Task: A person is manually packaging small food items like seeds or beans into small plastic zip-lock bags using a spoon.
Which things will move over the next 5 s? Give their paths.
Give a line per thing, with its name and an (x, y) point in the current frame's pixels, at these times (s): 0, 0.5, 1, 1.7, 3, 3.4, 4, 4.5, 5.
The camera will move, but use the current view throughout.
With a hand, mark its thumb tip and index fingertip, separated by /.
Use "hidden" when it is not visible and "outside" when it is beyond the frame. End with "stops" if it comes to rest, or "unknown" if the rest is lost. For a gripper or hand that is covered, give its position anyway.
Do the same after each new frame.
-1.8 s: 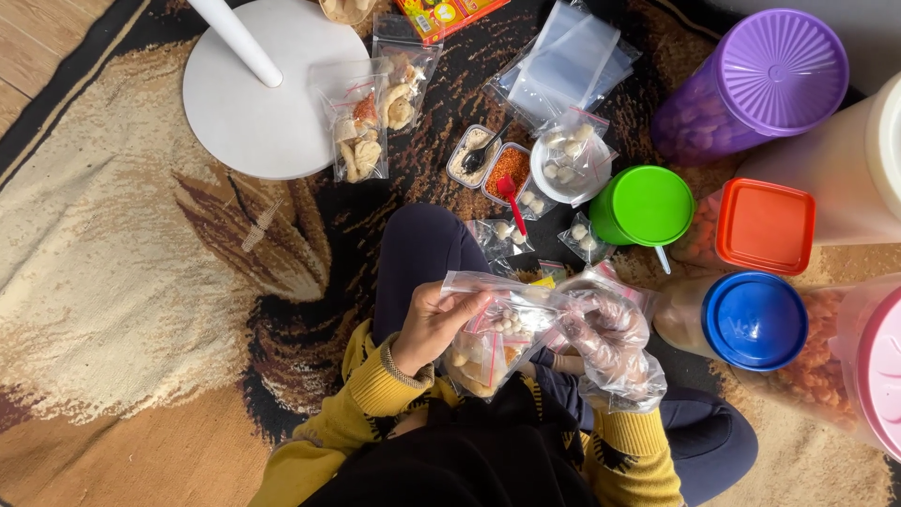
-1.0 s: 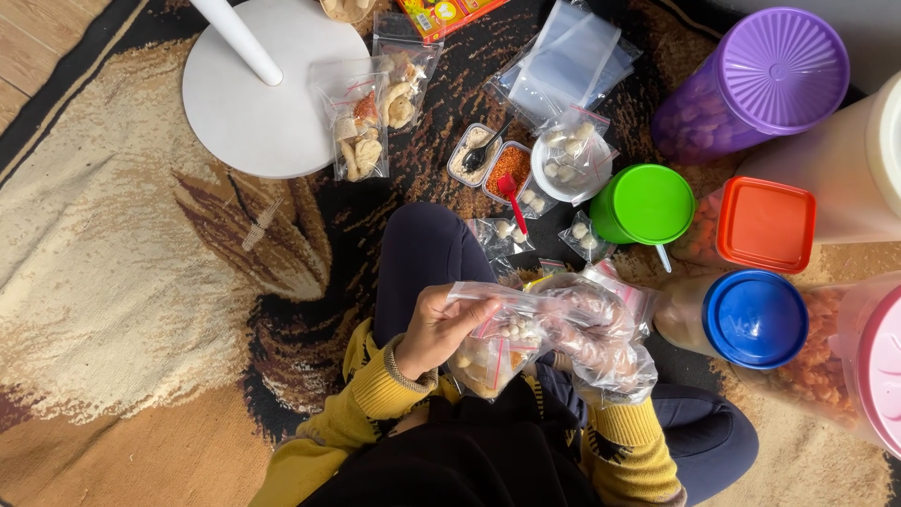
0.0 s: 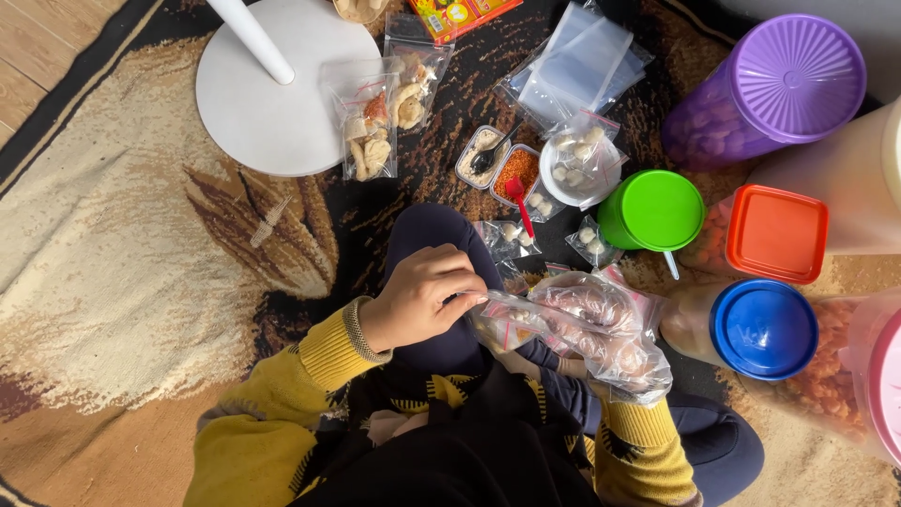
clear zip bag filled with snacks and seasoning packets: (512, 324) (509, 311) (513, 306) (513, 317) (350, 158) stops
empty clear zip bag: hidden hidden hidden hidden hidden hidden hidden (582, 51) (596, 5)
left hand: (484, 289)/(482, 295) (488, 282)/(482, 285) (498, 283)/(495, 284) (498, 292)/(499, 295) (354, 197)/(307, 185) (366, 208)/(308, 193) (441, 211)/(411, 177) (445, 207)/(431, 181) (450, 206)/(442, 185)
right hand: (546, 324)/(550, 297) (538, 305)/(540, 284) (531, 298)/(533, 281) (534, 312)/(535, 299) (373, 136)/(383, 134) (475, 114)/(494, 103) (524, 114)/(564, 68) (555, 105)/(552, 107) (644, 20)/(646, 33)

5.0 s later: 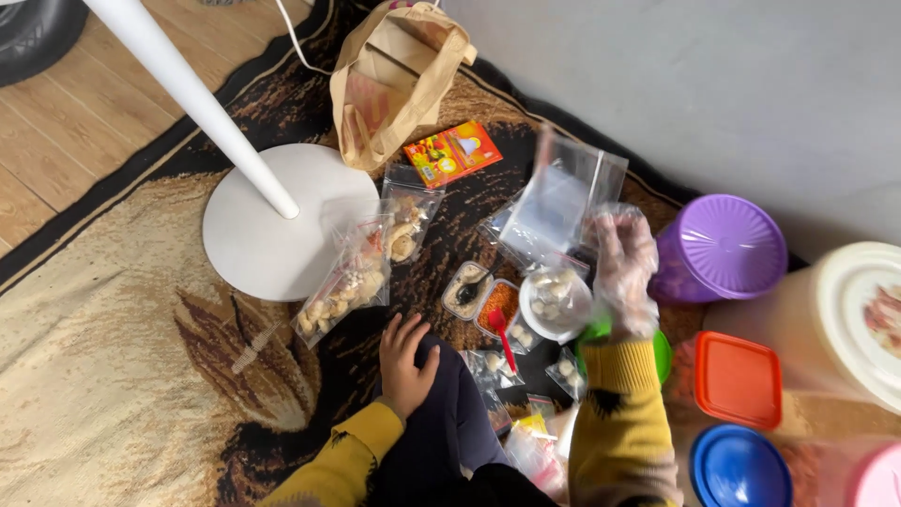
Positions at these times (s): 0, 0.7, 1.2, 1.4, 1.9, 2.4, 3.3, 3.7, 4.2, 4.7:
empty clear zip bag: (563, 197) (612, 458) (540, 437) (543, 431) (546, 425) (532, 434) (531, 451) (537, 452) (529, 435) (529, 444)
left hand: (436, 343)/(430, 322) (552, 425)/(530, 393) (583, 482)/(562, 472) (585, 478)/(559, 471) (588, 474)/(565, 470) (575, 465)/(572, 477) (581, 478)/(559, 489) (583, 485)/(564, 490) (573, 483)/(566, 499) (565, 475)/(558, 493)
right hand: (601, 213)/(604, 220) (661, 494)/outside (582, 496)/(579, 484) (581, 491)/(577, 477) (580, 488)/(577, 475) (577, 489)/(580, 468) outside/(559, 501) outside/(571, 506) (568, 496)/(577, 484) (560, 488)/(568, 463)

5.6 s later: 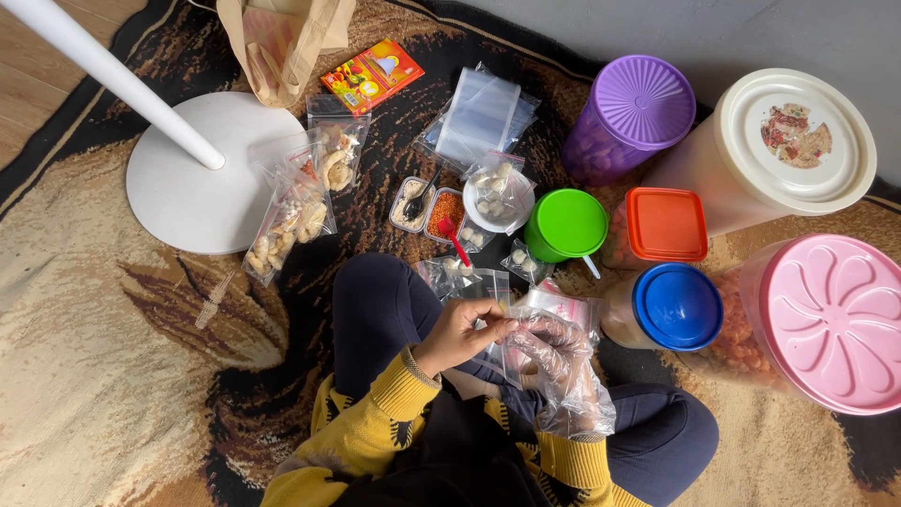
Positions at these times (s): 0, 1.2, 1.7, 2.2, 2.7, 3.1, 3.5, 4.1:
empty clear zip bag: (479, 307) (548, 297) (512, 286) (496, 289) (499, 285) (503, 286) (520, 292) (515, 353)
left hand: (520, 322)/(508, 334) (470, 285)/(477, 279) (537, 310)/(523, 292) (535, 319)/(527, 310) (540, 320)/(529, 309) (539, 322)/(532, 312) (548, 326)/(549, 319) (543, 361)/(542, 359)
right hand: (504, 350)/(514, 326) (630, 311)/(634, 312) (556, 306)/(561, 303) (530, 331)/(534, 319) (524, 335)/(534, 320) (532, 327)/(537, 318) (545, 337)/(555, 326) (536, 385)/(551, 360)

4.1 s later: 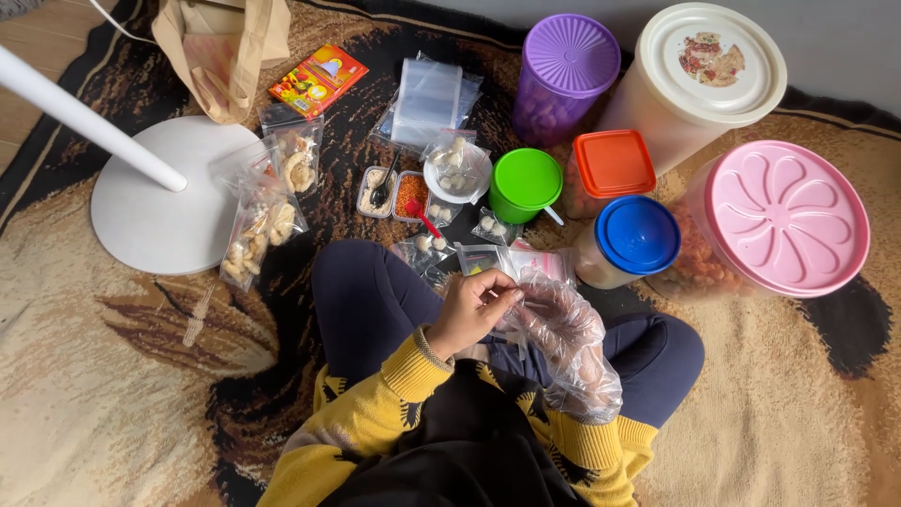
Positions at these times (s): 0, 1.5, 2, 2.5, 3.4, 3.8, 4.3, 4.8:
empty clear zip bag: (490, 289) (404, 167) (458, 134) (520, 231) (479, 220) (453, 199) (446, 207) (454, 260)
left hand: (518, 293)/(518, 292) (309, 353)/(284, 325) (331, 373)/(294, 336) (320, 367)/(294, 333) (522, 240)/(505, 240) (509, 223)/(500, 222) (487, 227)/(487, 234) (461, 238)/(461, 244)
right hand: (513, 311)/(523, 286) (445, 186)/(439, 185) (497, 159)/(483, 183) (581, 279)/(574, 290) (484, 236)/(492, 215) (485, 224)/(489, 205) (475, 220)/(481, 205) (478, 270)/(479, 253)

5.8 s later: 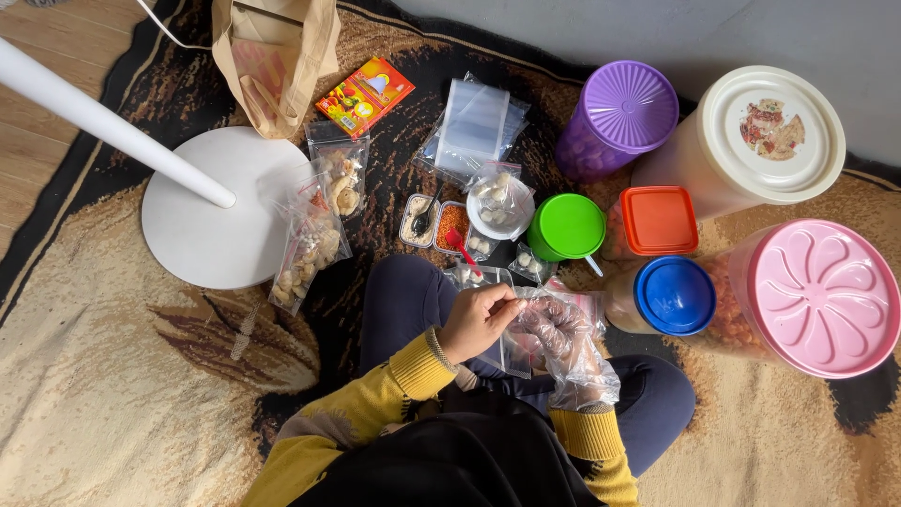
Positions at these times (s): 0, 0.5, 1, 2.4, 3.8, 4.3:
empty clear zip bag: (496, 324) (496, 327) (491, 326) (515, 307) (509, 298) (482, 296)
left hand: (519, 300)/(515, 311) (533, 312)/(521, 313) (523, 313)/(515, 310) (508, 315)/(511, 307) (485, 303)/(486, 297) (500, 303)/(491, 305)
right hand: (526, 309)/(523, 309) (523, 322)/(520, 314) (527, 324)/(521, 321) (524, 319)/(540, 276) (572, 312)/(621, 291) (488, 358)/(498, 324)

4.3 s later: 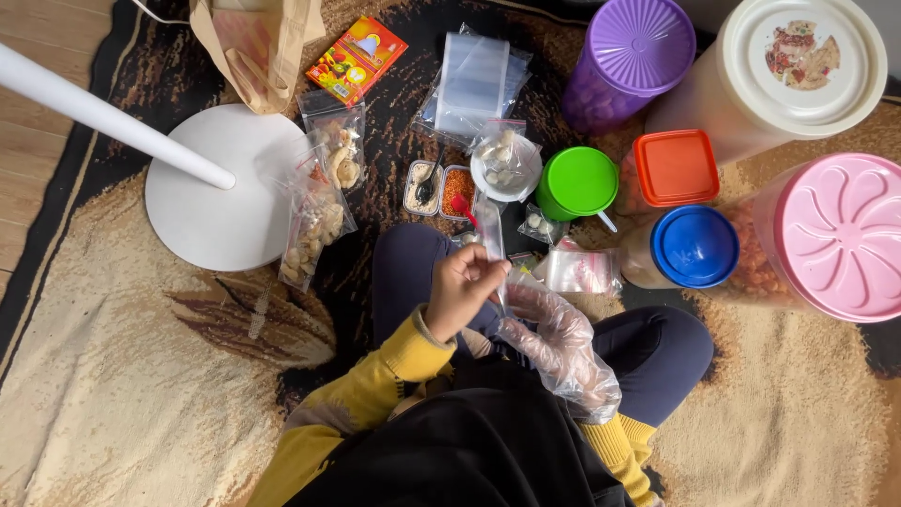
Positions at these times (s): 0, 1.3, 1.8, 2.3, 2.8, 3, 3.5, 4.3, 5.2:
empty clear zip bag: (490, 261) (479, 265) (466, 265) (457, 272) (453, 275) (459, 272) (461, 271) (464, 273) (470, 274)
left hand: (509, 268)/(500, 270) (511, 296)/(508, 294) (502, 296)/(501, 300) (503, 307)/(501, 313) (506, 308)/(502, 316) (507, 307)/(501, 316) (511, 310)/(503, 317) (513, 310)/(508, 315) (520, 320)/(506, 316)
right hand: (499, 323)/(508, 289) (502, 313)/(497, 300) (492, 304)/(490, 291) (498, 290)/(495, 290) (503, 296)/(502, 297) (506, 296)/(503, 299) (504, 295)/(506, 300) (510, 295)/(511, 300) (520, 305)/(515, 307)

